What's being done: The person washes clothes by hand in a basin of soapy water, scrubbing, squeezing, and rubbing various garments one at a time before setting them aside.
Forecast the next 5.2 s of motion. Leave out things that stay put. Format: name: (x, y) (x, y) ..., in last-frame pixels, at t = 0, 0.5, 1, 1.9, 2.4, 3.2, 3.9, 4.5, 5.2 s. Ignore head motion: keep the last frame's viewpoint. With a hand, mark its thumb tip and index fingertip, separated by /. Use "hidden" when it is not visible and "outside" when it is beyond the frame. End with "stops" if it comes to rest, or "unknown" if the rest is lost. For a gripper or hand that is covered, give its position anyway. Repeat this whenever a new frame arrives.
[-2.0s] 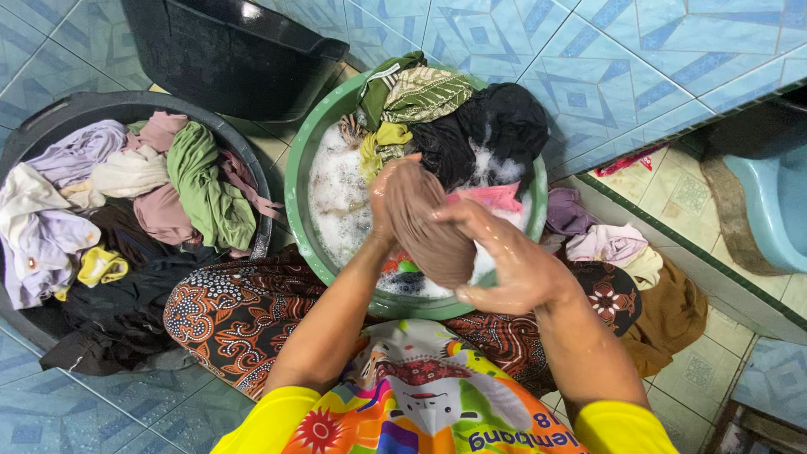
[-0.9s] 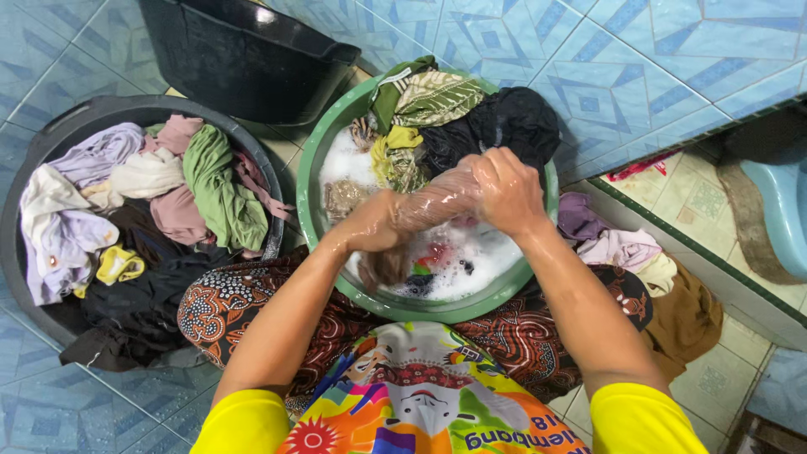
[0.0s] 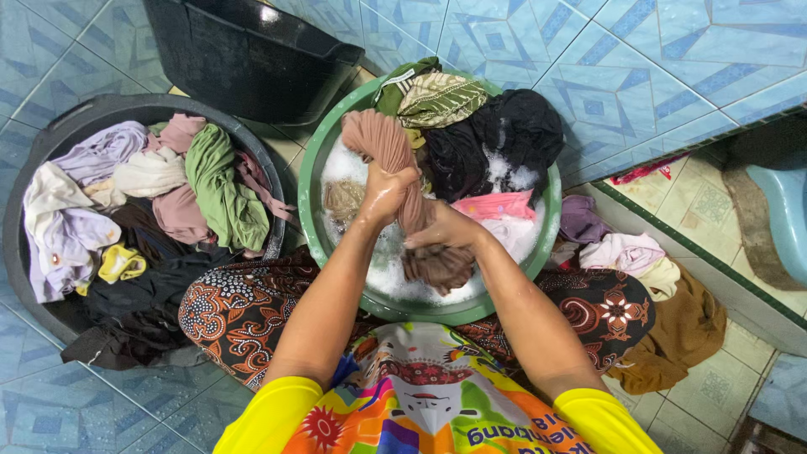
brown ribbed garment: (406, 195) (404, 169) (406, 182) (407, 165) (429, 209) (190, 231) (103, 192) stops
small cream garment: (343, 201) (343, 201) (343, 201) (343, 201) (343, 201) (343, 201) (343, 201) (373, 218) (404, 237)
left hand: (417, 169)/(413, 162) (426, 204)/(429, 164) (452, 211)/(440, 141) (441, 194)/(441, 187) (404, 278)/(419, 247) (119, 262)/(59, 261) (294, 196)/(255, 163) (409, 245)/(403, 229) (397, 255)/(391, 247)
right hand: (411, 241)/(401, 215) (409, 214)/(428, 161) (500, 173)/(441, 160) (403, 234)/(401, 205) (466, 172)/(427, 148) (224, 202)/(216, 212) (317, 235)/(306, 216) (429, 265)/(429, 224) (439, 262)/(418, 236)

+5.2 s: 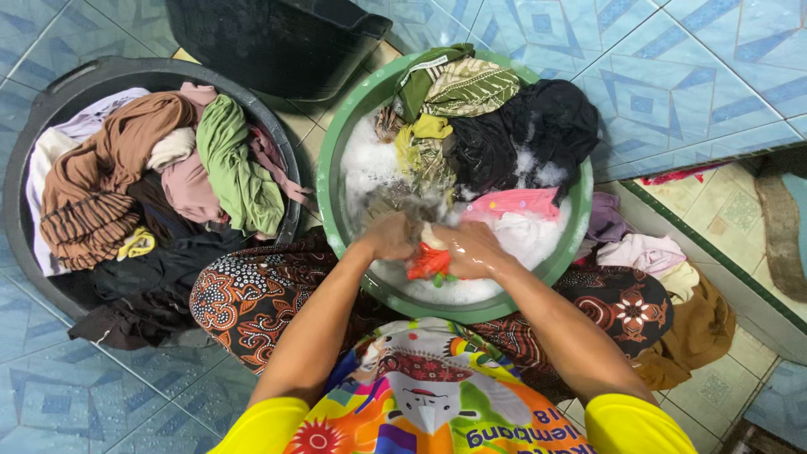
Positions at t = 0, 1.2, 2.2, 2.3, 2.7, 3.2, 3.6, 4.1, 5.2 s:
small cream garment: (419, 232) (425, 209) (462, 207) (455, 207) (435, 203) (417, 198) (412, 197) (431, 202) (419, 215)
left hand: (410, 249)/(403, 240) (435, 235)/(422, 190) (430, 232)/(426, 196) (429, 234)/(420, 204) (418, 212)/(426, 194) (374, 171)/(341, 154) (438, 231)/(439, 189) (405, 171)/(400, 179) (424, 231)/(401, 229)
right hand: (454, 262)/(435, 232) (427, 221)/(432, 207) (457, 238)/(449, 225) (450, 236)/(448, 226) (454, 233)/(460, 202) (451, 231)/(466, 219) (479, 196)/(474, 193) (495, 225)/(492, 211) (451, 229)/(458, 214)

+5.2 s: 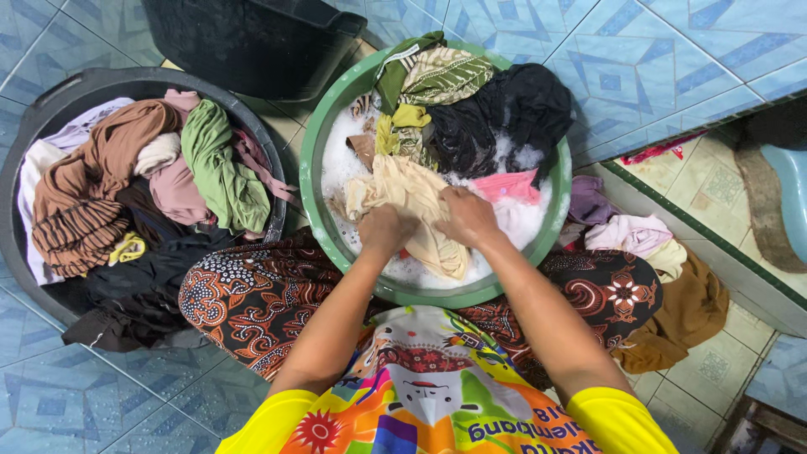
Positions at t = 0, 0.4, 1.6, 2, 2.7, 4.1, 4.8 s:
small cream garment: (410, 208) (422, 196) (411, 209) (413, 220) (408, 225) (406, 212) (425, 175)
left hand: (416, 224)/(394, 223) (392, 190)/(397, 193) (407, 216)/(406, 217) (386, 195)/(400, 190) (380, 189)/(402, 188) (381, 206)/(409, 188) (387, 186)/(416, 152)
right hand: (441, 220)/(447, 204) (486, 169)/(482, 171) (462, 175)/(442, 177) (434, 214)/(426, 210) (429, 244)/(419, 229) (427, 220)/(442, 221) (426, 235)/(433, 206)

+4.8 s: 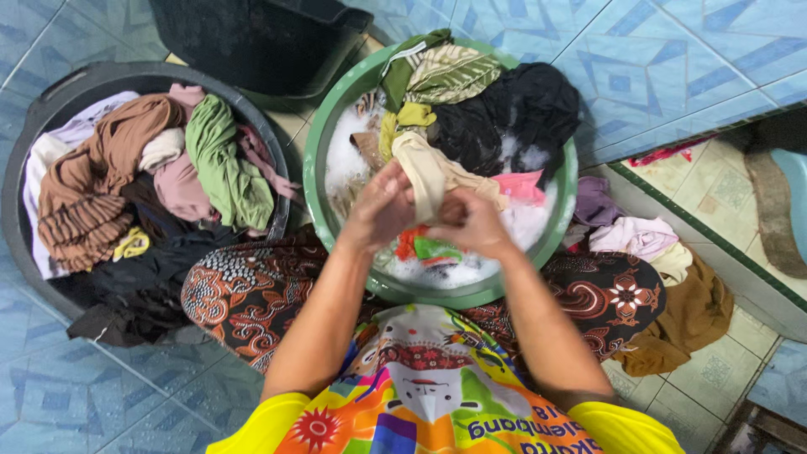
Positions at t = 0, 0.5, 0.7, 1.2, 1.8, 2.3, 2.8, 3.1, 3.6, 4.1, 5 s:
small cream garment: (431, 174) (427, 171) (425, 186) (388, 180) (414, 164) (451, 141) (421, 218) (428, 204) (443, 174) (463, 164) (431, 205)
left hand: (394, 185)/(422, 151) (433, 225)/(379, 149) (428, 233)/(392, 191) (415, 226)/(395, 181) (401, 224)/(392, 206) (409, 173)/(412, 151) (408, 244)/(396, 192) (409, 255)/(405, 224) (425, 212)/(418, 197) (379, 195)/(381, 170) (418, 218)/(409, 222)
right hand: (430, 235)/(437, 205) (521, 173)/(519, 157) (492, 178)/(502, 171) (417, 216)/(418, 194) (411, 203)/(406, 189) (570, 134)/(547, 122) (437, 231)/(434, 222) (419, 220)/(419, 216) (466, 149)/(462, 138) (543, 123)/(553, 135) (429, 201)/(425, 197)

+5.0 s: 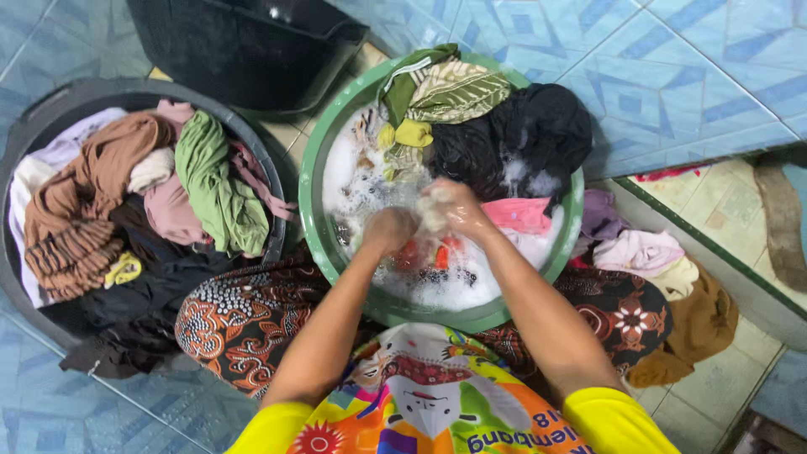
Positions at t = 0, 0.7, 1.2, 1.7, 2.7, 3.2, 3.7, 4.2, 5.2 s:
small cream garment: (429, 212) (420, 207) (408, 204) (429, 212) (404, 266) (409, 257) (423, 216) (435, 240) (406, 237)
left hand: (415, 225)/(405, 228) (421, 182)/(437, 184) (405, 203)/(421, 215) (409, 188)/(446, 194) (427, 245)/(408, 218) (418, 181)/(442, 204) (439, 204)/(449, 199) (402, 198)/(438, 199) (411, 187)/(428, 184)
right hand: (427, 209)/(422, 203) (450, 219)/(436, 218) (408, 181)/(417, 175) (482, 177)/(424, 169) (415, 219)/(416, 205) (399, 251)/(411, 240) (476, 192)/(432, 193) (425, 182)/(430, 172) (447, 182)/(428, 185)

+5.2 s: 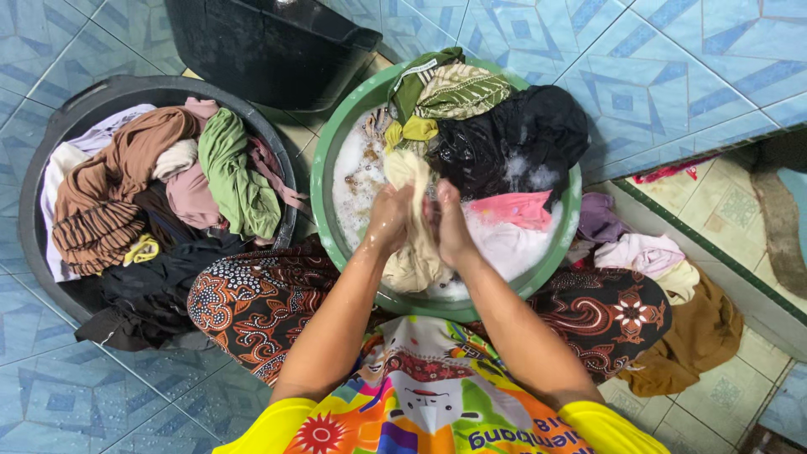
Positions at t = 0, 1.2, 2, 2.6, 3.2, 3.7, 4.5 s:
small cream garment: (412, 227) (433, 185) (425, 189) (429, 188) (434, 187) (433, 195) (432, 204)
left hand: (417, 179)/(433, 177) (407, 191)/(366, 164) (424, 207)/(424, 187) (427, 256)/(416, 239) (415, 202)/(414, 175) (419, 259)/(409, 253) (434, 233)/(414, 200)
right hand: (450, 173)/(434, 179) (437, 191)/(441, 167) (437, 204)/(426, 180) (426, 222)/(424, 209) (449, 208)/(451, 163) (432, 224)/(425, 214) (436, 212)/(429, 200)

